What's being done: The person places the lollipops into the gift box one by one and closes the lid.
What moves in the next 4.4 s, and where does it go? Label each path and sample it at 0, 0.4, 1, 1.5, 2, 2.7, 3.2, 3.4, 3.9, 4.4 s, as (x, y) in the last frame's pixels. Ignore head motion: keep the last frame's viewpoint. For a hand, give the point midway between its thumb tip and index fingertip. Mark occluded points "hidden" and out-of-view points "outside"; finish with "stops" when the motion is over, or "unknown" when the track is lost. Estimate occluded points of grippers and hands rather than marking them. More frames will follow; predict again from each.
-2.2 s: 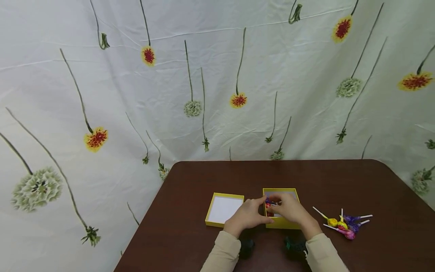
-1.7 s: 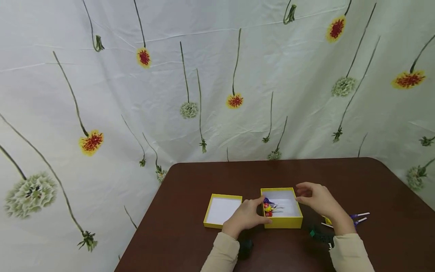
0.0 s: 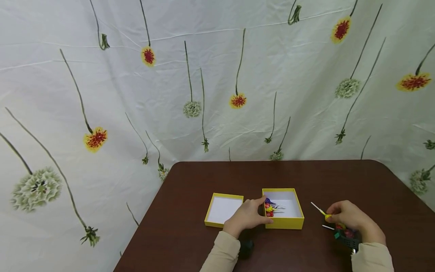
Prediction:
yellow lollipop: (328, 217) (327, 208) (322, 195) (311, 191) (295, 191) (280, 192) (273, 196) (271, 197) (270, 200) (268, 200)
right hand: (317, 217) (315, 208) (310, 193) (300, 191) (283, 190) (270, 191) (263, 194) (262, 196) (260, 198) (260, 199)

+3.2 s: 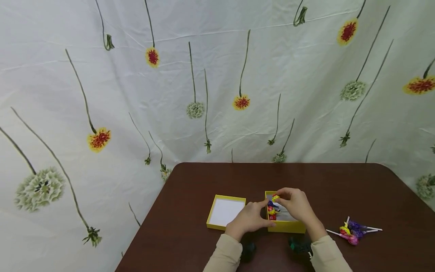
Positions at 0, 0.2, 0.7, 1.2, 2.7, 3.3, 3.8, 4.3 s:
right hand: (266, 197) (265, 198) (263, 200) (262, 201) (326, 201) (342, 218) stops

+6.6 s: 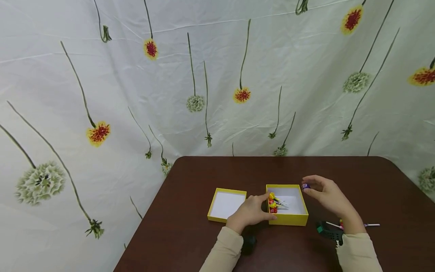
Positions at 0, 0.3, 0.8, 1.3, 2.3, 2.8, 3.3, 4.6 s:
purple lollipop: (306, 186) (296, 191) (281, 199) (276, 206) (274, 210) stops
right hand: (294, 185) (284, 191) (271, 200) (267, 206) (266, 207) (284, 193) (318, 197) (331, 217)

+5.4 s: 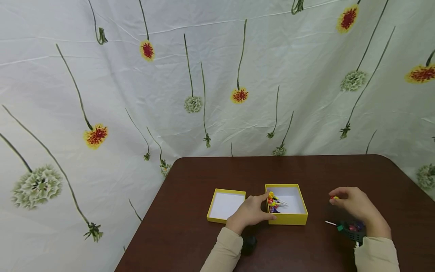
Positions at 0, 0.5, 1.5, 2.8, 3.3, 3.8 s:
yellow and red lollipop: (336, 199) (322, 193) (293, 187) (274, 196) stops
right hand: (319, 198) (310, 187) (282, 188) (265, 195) stops

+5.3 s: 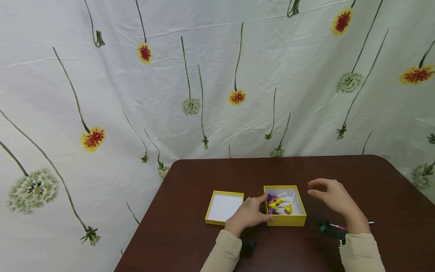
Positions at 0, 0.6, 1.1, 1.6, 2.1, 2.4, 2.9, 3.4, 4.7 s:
purple lollipop: (357, 225) (357, 225) (357, 225) (355, 224) (353, 221) (345, 207) (328, 191) (311, 184) (279, 203)
right hand: (298, 187) (337, 206) (342, 219) (345, 222) (341, 220) (330, 207) (315, 190) (299, 184) (269, 203)

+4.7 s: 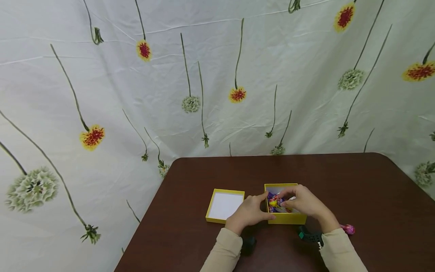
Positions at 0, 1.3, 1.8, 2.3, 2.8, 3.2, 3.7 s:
right hand: (270, 202) (270, 206) (270, 205) (286, 195) (326, 207) (335, 218) (337, 224)

